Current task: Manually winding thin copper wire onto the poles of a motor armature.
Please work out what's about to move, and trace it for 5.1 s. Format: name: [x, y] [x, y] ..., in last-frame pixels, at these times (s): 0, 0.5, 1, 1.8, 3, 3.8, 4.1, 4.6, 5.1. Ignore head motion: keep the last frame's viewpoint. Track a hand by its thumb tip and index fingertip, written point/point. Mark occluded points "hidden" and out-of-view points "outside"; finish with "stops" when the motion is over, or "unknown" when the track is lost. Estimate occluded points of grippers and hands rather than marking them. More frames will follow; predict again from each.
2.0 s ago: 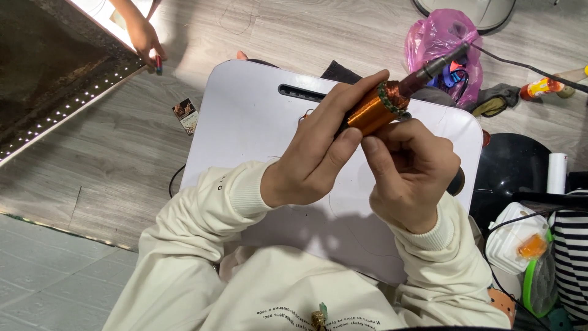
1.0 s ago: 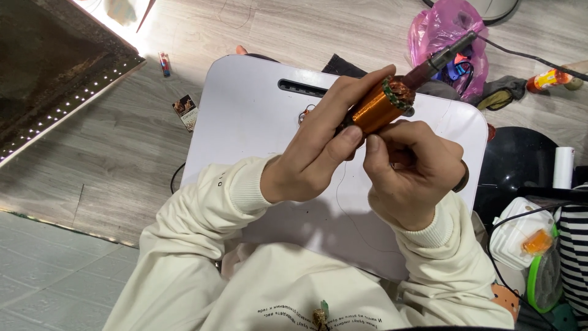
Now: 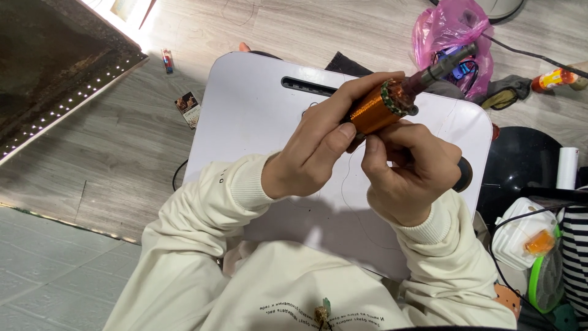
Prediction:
thin copper wire strand: [367, 139] [365, 143] [363, 144] [380, 137] [363, 143] [379, 128] [373, 129] [371, 136] [368, 136]
left hand: [352, 124]/[394, 75] [356, 133]/[390, 79] [360, 138]/[387, 84] [364, 129]/[394, 80] [362, 140]/[384, 87] [369, 125]/[393, 73] [368, 129]/[389, 76] [358, 127]/[390, 72] [360, 121]/[384, 85]
right hand: [377, 133]/[385, 143] [373, 139]/[380, 147] [370, 139]/[378, 150] [394, 125]/[394, 132] [369, 140]/[378, 149] [389, 120]/[394, 135] [381, 126]/[386, 137] [381, 128]/[382, 143] [374, 128]/[377, 141]

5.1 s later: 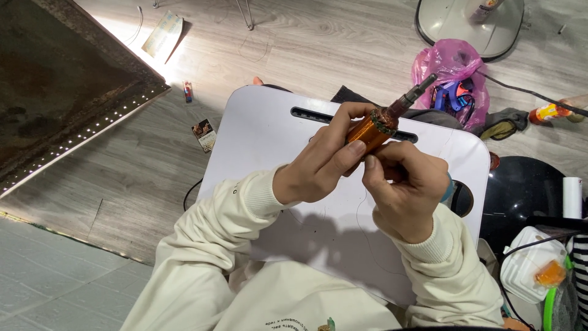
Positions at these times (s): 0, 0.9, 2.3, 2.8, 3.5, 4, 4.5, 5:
left hand: [357, 145]/[378, 115] [358, 128]/[380, 101] [358, 127]/[380, 108] [355, 143]/[375, 107] [359, 149]/[380, 111] [359, 153]/[373, 116] [362, 162]/[379, 120] [360, 157]/[376, 119]

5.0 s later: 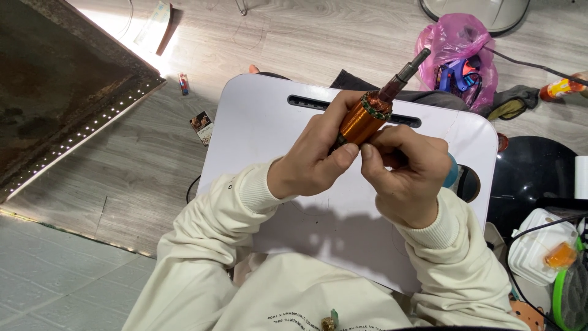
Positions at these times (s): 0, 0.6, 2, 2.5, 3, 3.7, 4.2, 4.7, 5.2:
copper-wound motor armature: [366, 119] [367, 118] [367, 116] [372, 110] [377, 111] [369, 112] [367, 115] [371, 110] [370, 110]
left hand: [356, 146]/[374, 103] [351, 143]/[378, 100] [353, 141]/[377, 98] [358, 136]/[379, 85] [354, 129]/[383, 84] [352, 136]/[369, 89] [355, 134]/[374, 93] [356, 127]/[373, 106] [355, 134]/[375, 87]
right hand: [365, 144]/[377, 154] [371, 143]/[383, 153] [367, 140]/[378, 152] [371, 134]/[377, 140] [369, 136]/[377, 146] [368, 138]/[375, 145] [366, 140]/[376, 153] [368, 136]/[380, 150] [370, 135]/[375, 148]

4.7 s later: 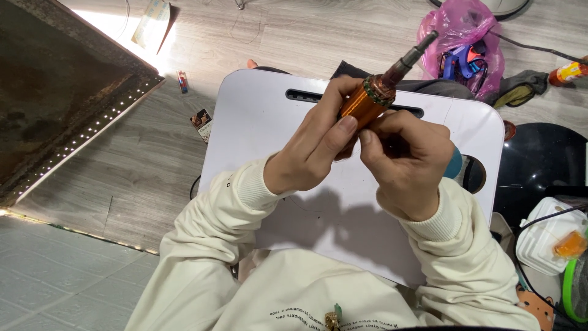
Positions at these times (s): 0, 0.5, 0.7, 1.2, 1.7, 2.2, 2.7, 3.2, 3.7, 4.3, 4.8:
copper-wound motor armature: [367, 102] [367, 101] [365, 104] [362, 108] [363, 103] [376, 99] [373, 106] [372, 114] [369, 122] [371, 119] [375, 124]
thin copper wire strand: [361, 133] [359, 131] [357, 133] [356, 138] [368, 126] [361, 128] [361, 137] [362, 143] [357, 152] [362, 153] [367, 159]
left hand: [353, 120]/[371, 97] [352, 127]/[373, 78] [349, 126]/[367, 80] [351, 125]/[367, 88] [360, 125]/[370, 104] [350, 111]/[374, 78] [345, 112]/[373, 85] [351, 138]/[371, 91] [349, 142]/[365, 106] [353, 141]/[373, 97] [354, 153]/[374, 101]
right hand: [366, 129]/[379, 143] [368, 128]/[374, 141] [365, 130]/[376, 146] [360, 133]/[372, 147] [375, 124]/[377, 136] [366, 124]/[374, 140] [364, 133]/[372, 147] [368, 139]/[377, 154] [362, 146]/[373, 158] [368, 147]/[377, 158] [372, 153]/[381, 160]

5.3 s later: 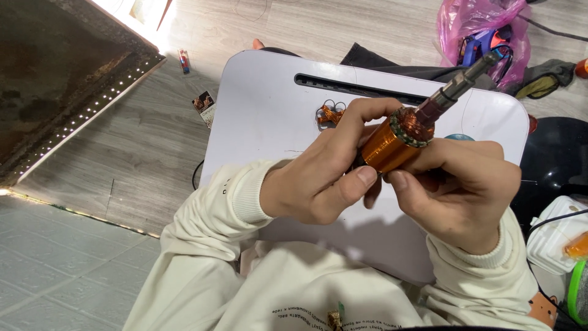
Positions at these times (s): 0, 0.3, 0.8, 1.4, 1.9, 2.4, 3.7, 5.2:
copper-wound motor armature: [397, 141] [395, 149] [392, 153] [393, 162] [397, 158] [400, 151] [359, 119] [309, 91]
thin copper wire strand: [389, 175] [396, 182] [402, 190] [401, 191] [405, 189] [420, 192] [437, 176] [484, 164]
left hand: [374, 172]/[400, 112] [378, 177]/[407, 119] [378, 188]/[402, 119] [372, 192]/[404, 125] [372, 191]/[406, 121] [383, 196]/[410, 100] [371, 161]/[370, 76] [337, 119]/[305, 40]
right hand: [389, 170]/[410, 183] [397, 179]/[410, 187] [403, 191]/[411, 192] [400, 187]/[407, 187] [405, 185]/[415, 188] [427, 191]/[440, 193] [457, 183]/[458, 177] [512, 163]/[509, 158]

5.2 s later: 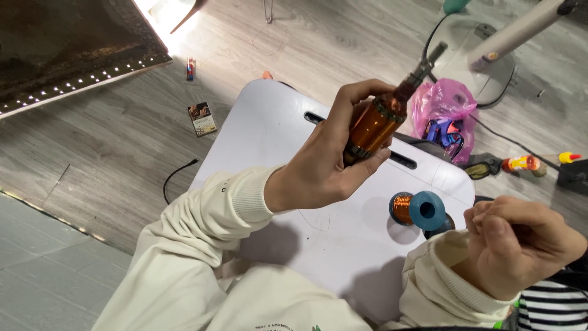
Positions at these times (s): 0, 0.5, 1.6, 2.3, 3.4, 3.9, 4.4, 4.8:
copper-wound motor armature: [377, 126] [376, 117] [405, 159] [424, 164] [424, 152] [424, 159] stops
thin copper wire strand: [470, 213] [482, 204] [409, 178] [407, 178] [406, 182] [399, 182] [400, 180] [399, 177]
left hand: [389, 152]/[390, 90] [392, 149]/[390, 77] [409, 184]/[437, 123] [414, 184]/[448, 127] [406, 164]/[441, 127] [405, 181]/[440, 133] [407, 178]/[443, 140] [408, 176]/[441, 136]
right hand: [494, 215]/[487, 212] [500, 205]/[495, 208] [408, 192]/[408, 160] [412, 176]/[409, 168] [415, 183]/[413, 186] [409, 181]/[407, 181] [409, 177]/[410, 168] [408, 178]/[413, 193]

